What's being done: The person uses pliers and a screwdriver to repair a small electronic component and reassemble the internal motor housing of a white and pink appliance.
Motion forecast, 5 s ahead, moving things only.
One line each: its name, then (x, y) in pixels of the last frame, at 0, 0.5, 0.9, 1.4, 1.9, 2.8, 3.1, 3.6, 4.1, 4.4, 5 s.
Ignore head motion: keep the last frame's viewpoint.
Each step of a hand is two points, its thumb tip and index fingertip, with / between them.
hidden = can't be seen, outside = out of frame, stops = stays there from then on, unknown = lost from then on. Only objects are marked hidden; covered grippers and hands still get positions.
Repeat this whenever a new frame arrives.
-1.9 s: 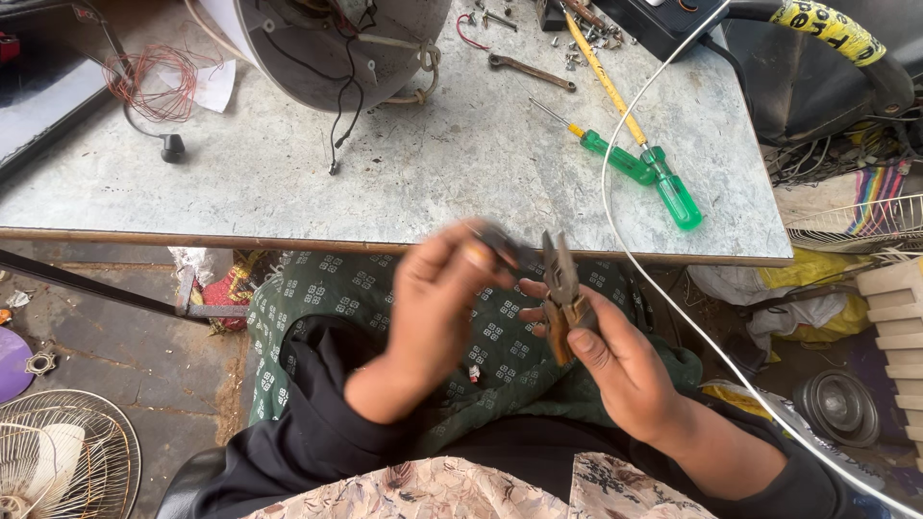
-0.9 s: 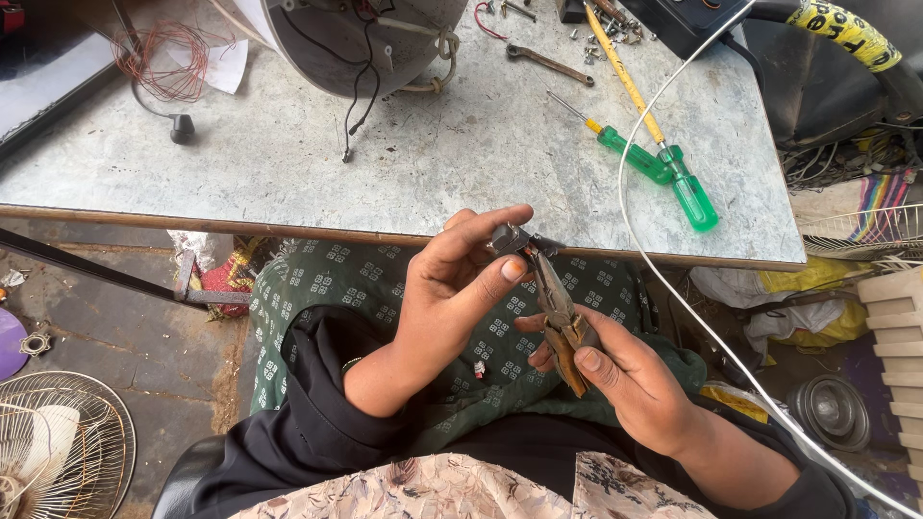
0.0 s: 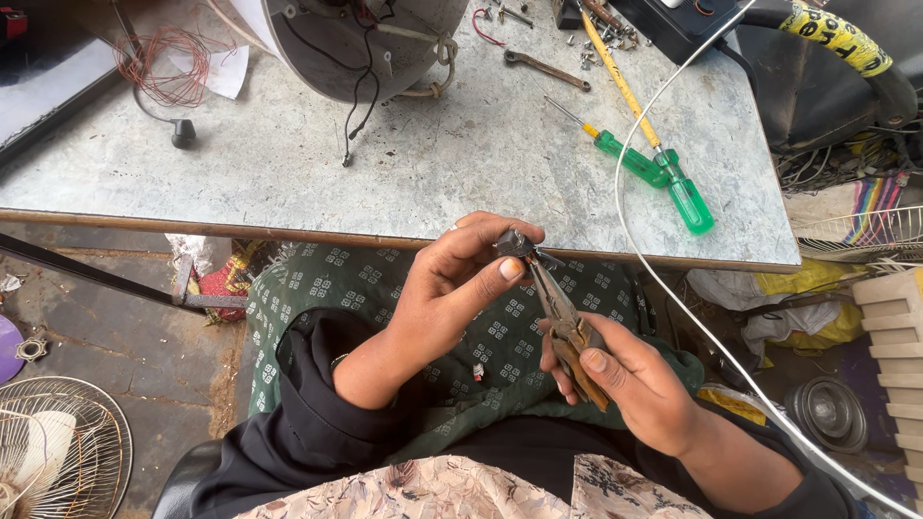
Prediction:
long-nose pliers with worn yellow handles: (567, 329) (577, 337) (563, 321) (558, 319) (556, 322) (550, 328) (547, 323) (546, 327) (541, 331) (545, 335) (544, 320)
small black switch component: (516, 245) (515, 242) (516, 235) (493, 222) (506, 236) (495, 243) (492, 250) (488, 246) (491, 240) stops
tiny orange plastic piece: hidden (526, 256) (524, 247) (500, 237) (519, 247) hidden hidden hidden (508, 256) stops
left hand: (515, 269)/(536, 238) (505, 258)/(533, 234) (510, 253)/(525, 219) (486, 239)/(490, 206) (500, 257)/(508, 219) (491, 257)/(506, 227) (495, 266)/(503, 233) (489, 263)/(498, 232) (479, 250)/(490, 217) (480, 247)/(499, 220) (486, 250)/(498, 224)
right hand: (590, 353)/(547, 326) (614, 331)/(562, 362) (592, 335)/(541, 313) (581, 342)/(542, 309) (584, 339)/(540, 306) (581, 341)/(532, 307) (579, 337)/(531, 305) (578, 334)/(530, 342) (575, 333)/(516, 333) (584, 332)/(519, 327) (565, 342)/(530, 297)

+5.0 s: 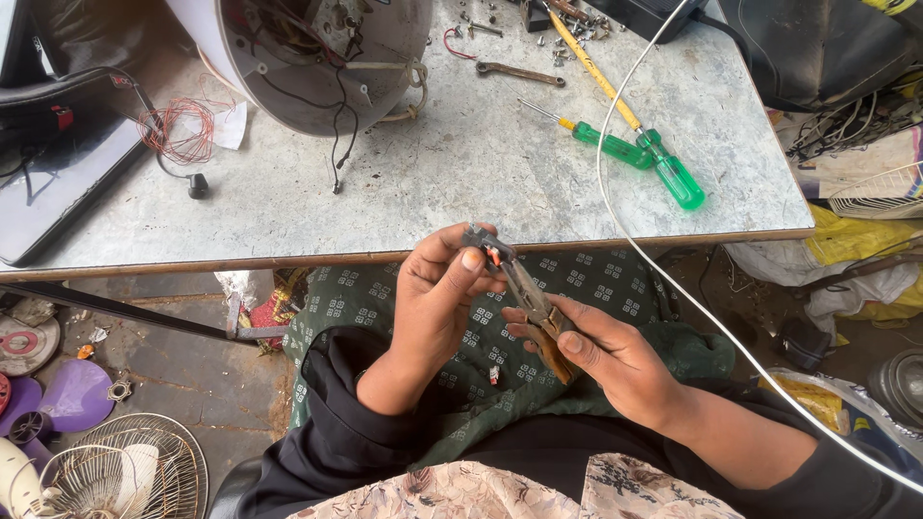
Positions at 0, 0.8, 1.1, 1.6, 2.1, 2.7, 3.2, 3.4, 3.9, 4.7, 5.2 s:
long-nose pliers with worn yellow handles: (542, 317) (554, 320) (553, 321) (540, 341) (559, 317) (556, 157) (556, 115) (555, 161) (532, 188) (512, 193) (512, 193)
small black switch component: (485, 242) (496, 258) (502, 257) (494, 253) (483, 233) (425, 197) (425, 193) (427, 197) (441, 208) (514, 271) (540, 289)
tiny orange plastic piece: (495, 257) hidden hidden (502, 280) (523, 251) (483, 107) (520, 83) (535, 73) stops
left hand: (475, 256)/(486, 229) (496, 279)/(498, 247) (496, 275)/(497, 242) (474, 255)/(510, 239) (457, 234)/(494, 213) (402, 200)/(427, 167) (395, 197)/(421, 155) (399, 201)/(424, 158) (419, 225)/(429, 169) (505, 290)/(496, 255) (521, 311)/(525, 281)
right hand: (563, 337)/(528, 296) (560, 344)/(545, 286) (562, 346)/(545, 292) (562, 345)/(527, 363) (579, 320)/(543, 333) (553, 180)/(565, 156) (550, 135)/(571, 111) (544, 181)/(555, 146) (537, 214)/(539, 171) (516, 289)/(522, 252) (556, 269)/(547, 264)

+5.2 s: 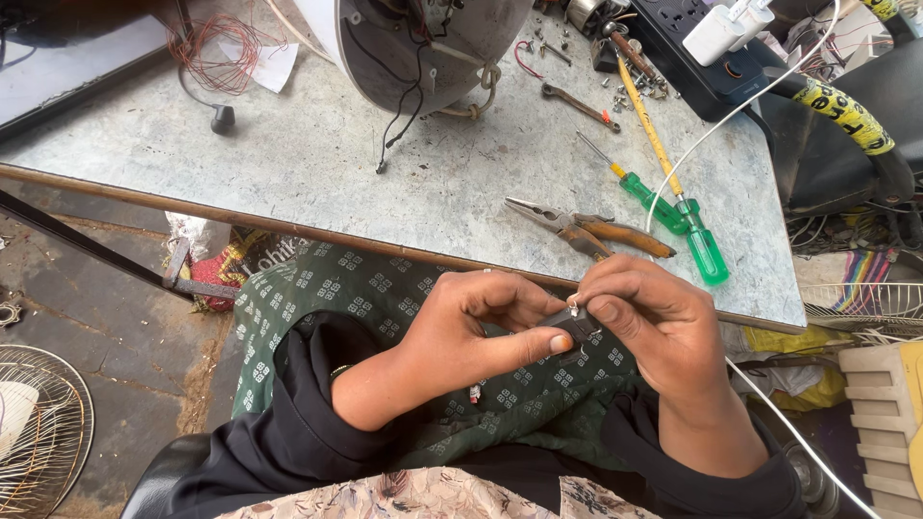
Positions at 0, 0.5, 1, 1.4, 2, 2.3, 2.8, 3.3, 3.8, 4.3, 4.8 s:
long-nose pliers with worn yellow handles: (571, 226) (571, 226) (571, 226) (576, 225) (597, 254) (549, 275) (541, 284) (532, 300) (561, 311) (563, 326) (596, 319)
small black switch component: (575, 326) (564, 305) (533, 272) (540, 288) (513, 270) (503, 247) (489, 248) (495, 257) (519, 278) (522, 282) (528, 277)
left hand: (557, 344)/(560, 314) (551, 322)/(554, 296) (533, 297)/(539, 261) (530, 300)/(541, 275) (516, 300)/(519, 258) (500, 271)/(508, 234) (489, 267)/(499, 233) (505, 280)/(508, 248) (525, 309)/(526, 269) (521, 304)/(526, 271) (524, 291)/(534, 263)
right hand: (598, 310)/(583, 302) (598, 292)/(571, 273) (628, 249)/(630, 211) (623, 242)/(625, 214) (639, 269)/(641, 225) (594, 289)/(580, 246) (585, 300)/(562, 259) (526, 412)/(532, 269) (548, 337)/(556, 278) (552, 364)/(533, 303) (628, 325)/(555, 312)

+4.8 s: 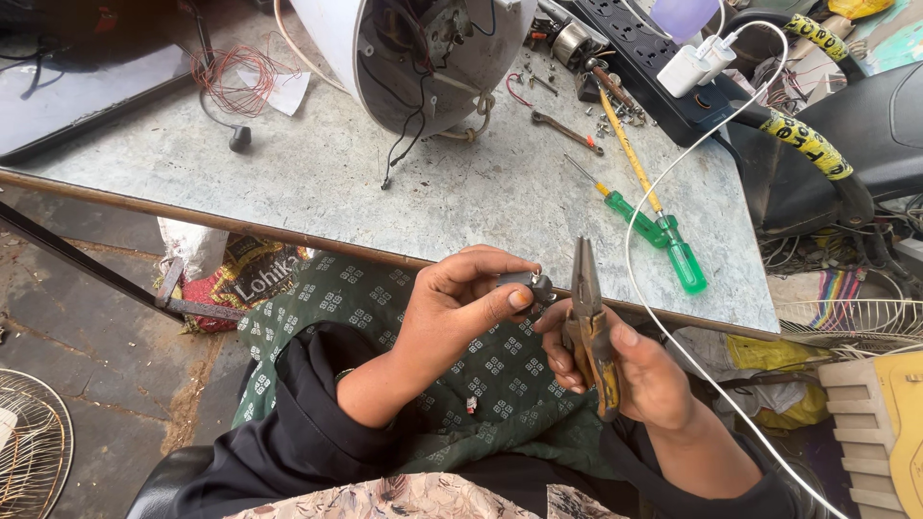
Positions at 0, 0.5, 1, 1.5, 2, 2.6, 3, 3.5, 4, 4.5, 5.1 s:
long-nose pliers with worn yellow handles: (591, 320) (579, 342) (560, 339) (565, 328) (573, 333) (589, 334) (590, 340) (590, 346) (590, 346) (616, 343) (629, 336)
small black switch component: (526, 285) (526, 278) (534, 288) (532, 297) (533, 309) (543, 327) (534, 323) (541, 332) (544, 330) (554, 344) (555, 307)
left hand: (523, 298)/(532, 272) (523, 303)/(530, 262) (530, 307)/(536, 272) (532, 315)/(532, 275) (534, 325)/(539, 294) (553, 347)/(547, 312) (537, 341)/(538, 316) (535, 330)/(548, 319) (538, 324)/(549, 324) (548, 312)/(552, 341) (536, 304)/(557, 295)
right hand: (620, 330)/(551, 321) (561, 387)/(556, 336) (551, 380)/(547, 314) (556, 424)/(545, 313) (540, 370)/(548, 321) (552, 344)/(568, 326) (554, 349)/(567, 331) (567, 354)/(578, 330) (575, 347)/(588, 324) (585, 328)/(609, 318) (589, 345)/(610, 320)

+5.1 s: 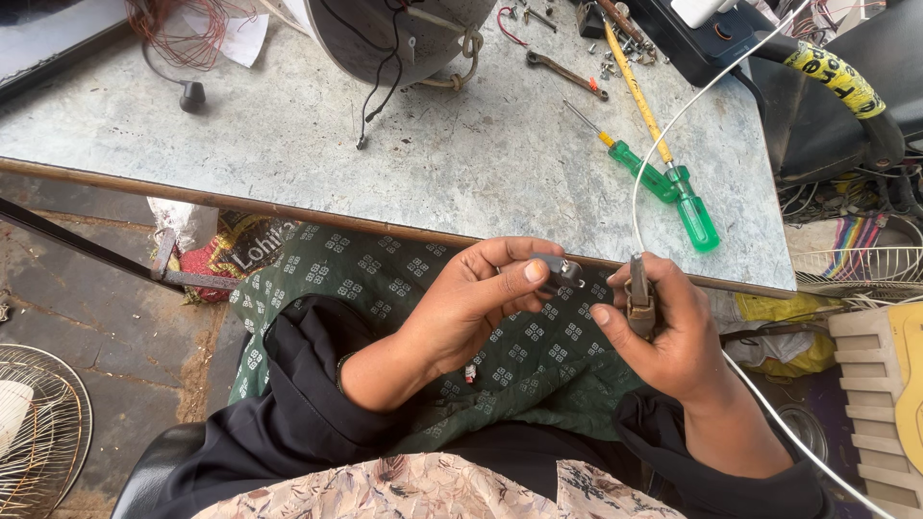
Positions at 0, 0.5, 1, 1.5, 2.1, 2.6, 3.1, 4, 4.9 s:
long-nose pliers with worn yellow handles: (639, 303) (615, 301) (604, 303) (595, 316) (575, 340) (581, 324) (576, 327) (569, 327) (563, 343)
small black switch component: (557, 271) (546, 254) (528, 242) (507, 231) (511, 230) (521, 234) (518, 232) (514, 248) (510, 238)
left hand: (535, 268)/(560, 257) (535, 270)/(546, 231) (527, 260)/(534, 232) (494, 232)/(522, 210) (488, 230)/(510, 208) (505, 248)/(522, 215) (504, 244)/(523, 215) (509, 263)/(520, 239) (492, 247)/(511, 213)
right hand: (595, 310)/(618, 283) (578, 321)/(597, 285) (572, 328)/(588, 292) (633, 327)/(552, 308) (586, 375)/(540, 331) (588, 355)/(540, 332) (702, 315)/(531, 347) (554, 359)/(541, 326) (568, 369)/(525, 316)

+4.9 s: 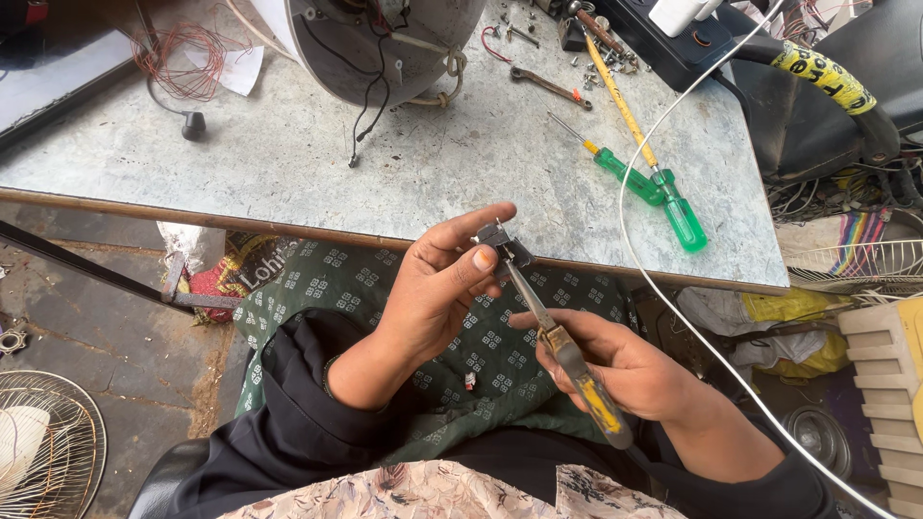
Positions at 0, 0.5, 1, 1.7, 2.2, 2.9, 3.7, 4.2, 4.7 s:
long-nose pliers with worn yellow handles: (560, 345) (564, 355) (574, 340) (601, 181) (568, 184) (560, 249) (583, 194) (558, 193) (563, 181)
small black switch component: (500, 244) (497, 268) (507, 268) (482, 121) (462, 159) (452, 156) (473, 164) hidden hidden
left hand: (482, 252)/(501, 219) (492, 285)/(504, 252) (502, 286)/(524, 256) (473, 118)/(476, 98) (438, 140)/(475, 130) (430, 148)/(467, 120) (477, 177)/(486, 133) (149, 272)/(155, 208) (144, 151)/outside
right hand: (565, 370)/(522, 319) (566, 380)/(511, 344) (561, 355)/(516, 345) (579, 200)/(564, 214) (585, 205)/(583, 150) (570, 271)/(556, 214) (601, 220)/(605, 170) (587, 209)/(591, 173) (584, 196)/(574, 165)

